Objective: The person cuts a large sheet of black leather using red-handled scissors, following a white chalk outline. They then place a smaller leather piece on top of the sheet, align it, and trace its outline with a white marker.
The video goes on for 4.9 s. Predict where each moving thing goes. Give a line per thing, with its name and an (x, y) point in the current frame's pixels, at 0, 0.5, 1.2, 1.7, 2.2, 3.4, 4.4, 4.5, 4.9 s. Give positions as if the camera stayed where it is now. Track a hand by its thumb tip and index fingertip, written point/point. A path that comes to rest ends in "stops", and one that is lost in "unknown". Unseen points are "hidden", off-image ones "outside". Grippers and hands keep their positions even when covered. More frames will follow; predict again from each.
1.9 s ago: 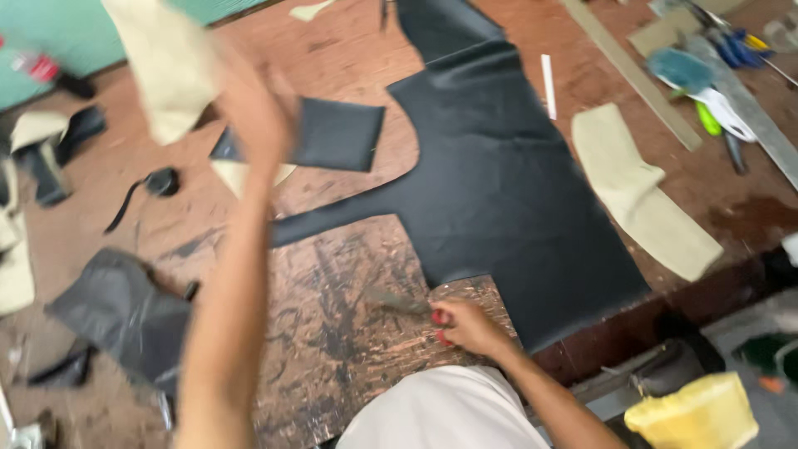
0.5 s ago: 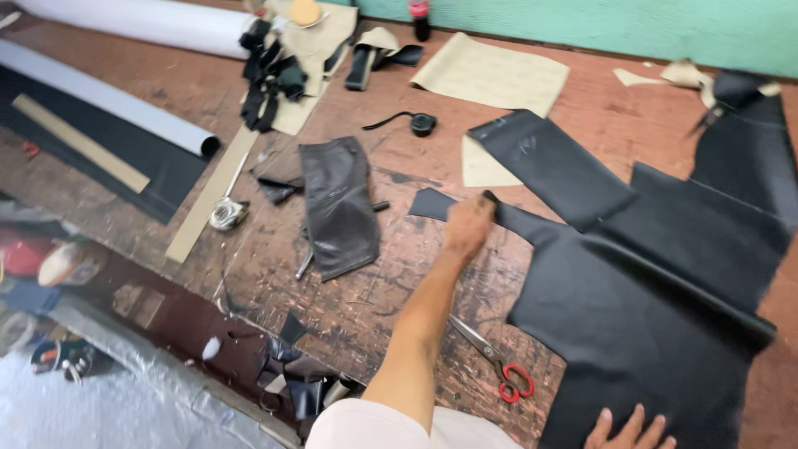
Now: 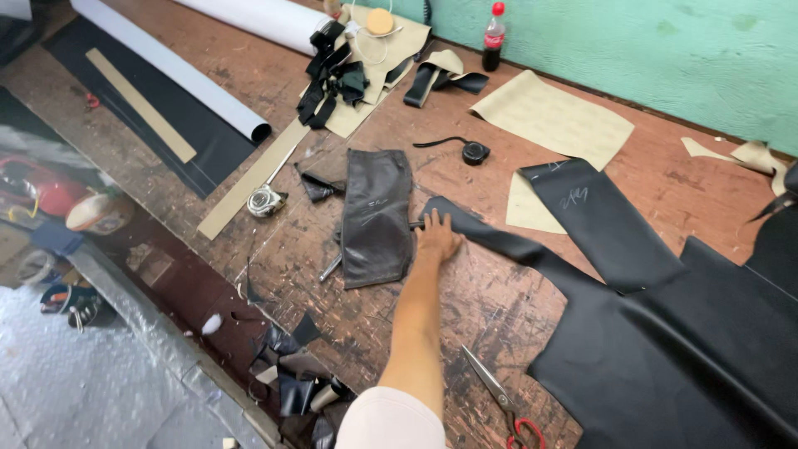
large black leather sheet: (671, 375) (662, 367) (662, 367) (662, 367) (662, 367) (662, 367) (713, 336) (715, 331) (691, 335)
dark brown rectangular leather piece: (377, 217) (398, 234) (440, 313) (442, 314) (438, 314) (528, 417) outside stops
dark brown curved leather piece: (322, 175) (322, 175) (326, 174) (348, 90) (325, 200) (313, 198) stops
left hand: (464, 231)/(446, 203) (410, 257)/(405, 238) (349, 177)/(349, 160) (318, 82)/(321, 82) (292, 197)/(287, 196) (454, 323)/(446, 311) (601, 380)/(604, 336) (598, 380)/(601, 336) (585, 384)/(586, 339)

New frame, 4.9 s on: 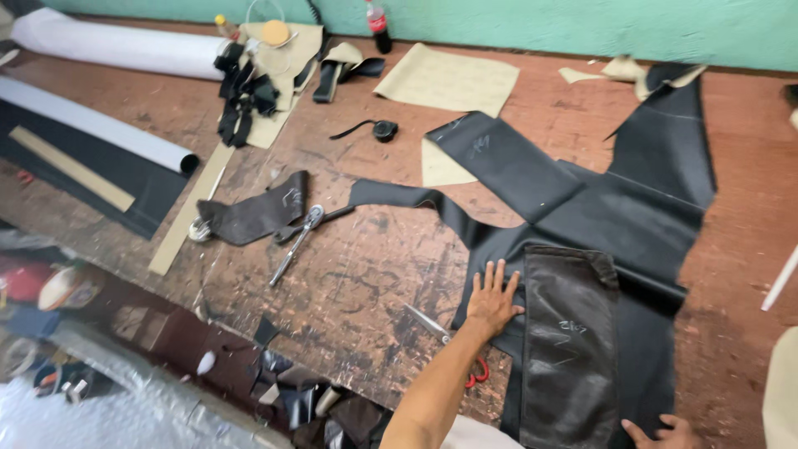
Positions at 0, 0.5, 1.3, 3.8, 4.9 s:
large black leather sheet: (605, 239) (600, 250) (594, 258) (593, 224) (591, 246)
dark brown rectangular leather piece: (570, 343) (570, 343) (570, 343) (570, 343) (632, 359)
left hand: (525, 308)/(518, 269) (521, 305)/(515, 264) (511, 309)/(510, 266) (697, 238)/(690, 195) (618, 405)/(630, 356)
right hand: (621, 389)/(649, 401) (614, 411)/(655, 416) outside (628, 386)/(632, 394) outside

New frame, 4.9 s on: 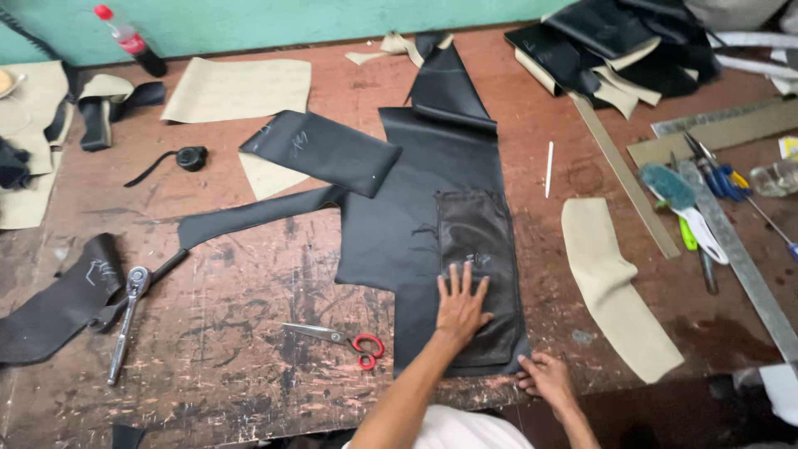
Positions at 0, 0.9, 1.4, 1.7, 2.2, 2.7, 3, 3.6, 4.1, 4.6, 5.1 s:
left hand: (493, 319)/(487, 276) (481, 299)/(472, 248) (481, 301)/(473, 260) (472, 323)/(466, 287) (469, 323)/(464, 289) (465, 321)/(462, 290) (462, 318)/(461, 288) (467, 316)/(461, 284) (500, 266)/(497, 230) (501, 264)/(490, 210) (498, 270)/(487, 208)
right hand: (516, 352)/(518, 358) (498, 339)/(503, 319) (499, 334)/(501, 315) (503, 351)/(505, 331) (507, 358)/(508, 337) (506, 358)/(507, 337) (507, 357)/(508, 335) (510, 358)/(514, 340) (509, 360)/(512, 342) (505, 362)/(509, 345) (505, 365)/(507, 349)

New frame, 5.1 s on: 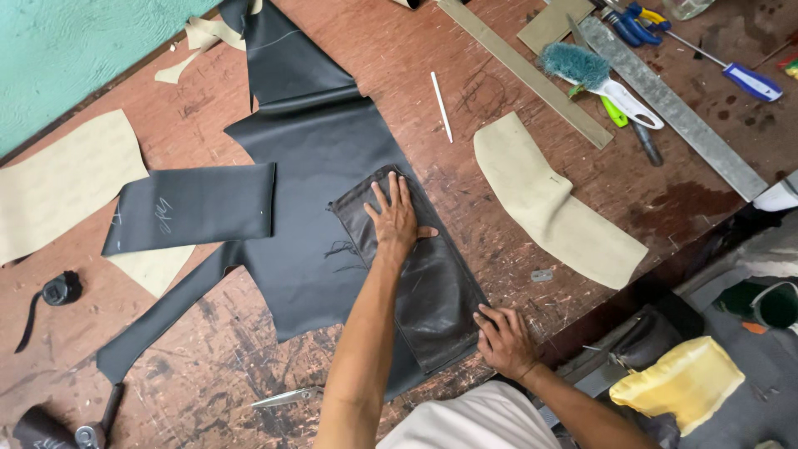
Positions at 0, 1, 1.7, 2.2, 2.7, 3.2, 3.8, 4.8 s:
left hand: (438, 239)/(398, 179) (438, 238)/(404, 176) (453, 249)/(430, 208) (383, 342)/(367, 325) (384, 354)/(365, 334) (379, 364)/(369, 339) (379, 365)/(370, 339) (414, 373)/(419, 348)

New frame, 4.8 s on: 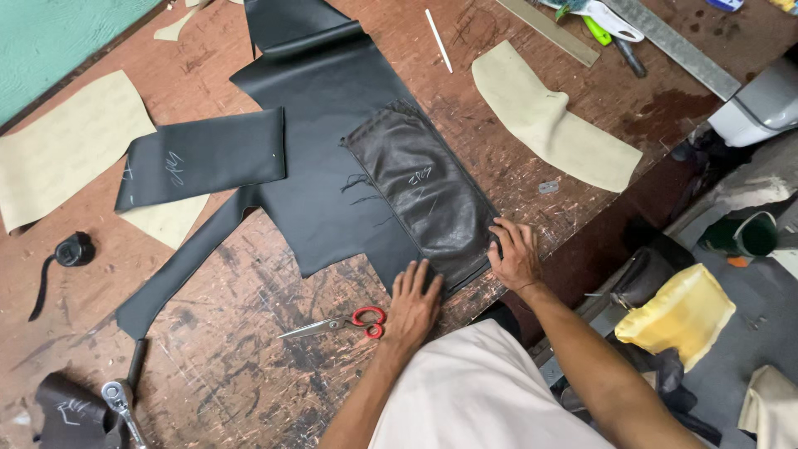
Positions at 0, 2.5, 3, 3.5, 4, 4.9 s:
left hand: (437, 297)/(439, 272) (455, 256)/(439, 246) (454, 258)/(439, 247) (454, 259)/(438, 248) (452, 260)/(437, 249) (446, 265)/(431, 252)
right hand: (493, 245)/(493, 228) (541, 64)/(541, 52) (486, 219)/(476, 211) (486, 220)/(476, 213) (486, 221)/(477, 215) (634, 45)/(643, 27)

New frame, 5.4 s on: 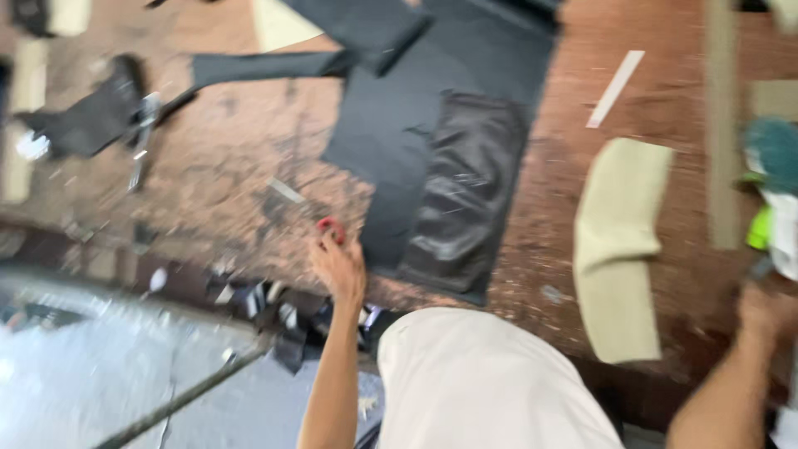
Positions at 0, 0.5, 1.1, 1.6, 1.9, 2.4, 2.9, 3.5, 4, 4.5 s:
chrome ratchet wrench: (143, 141) (143, 141) (143, 141) (168, 168) (157, 224) (214, 201) (298, 229) (446, 223) (447, 227) (443, 230)
dark ratchet wrench: (162, 112) (162, 112) (162, 112) (162, 112) (153, 130) (342, 146) (483, 144) (476, 152) stops
left hand: (355, 241)/(331, 230) (339, 226)/(309, 225) (185, 163)/(164, 151) (174, 168)/(175, 166) (176, 233)/(178, 228) (247, 227)/(254, 221) (301, 251)/(307, 235) (428, 235)/(430, 230) (443, 233)/(447, 233) (441, 237)/(448, 235)
right hand: (738, 248)/(759, 258) (661, 235)/(662, 229) (420, 216)/(421, 210) (218, 146)/(211, 130) (170, 128)/(169, 113) (338, 185)/(348, 174) (471, 171)/(488, 165) (462, 270)/(477, 255) (442, 284)/(463, 264) (437, 284)/(455, 269)

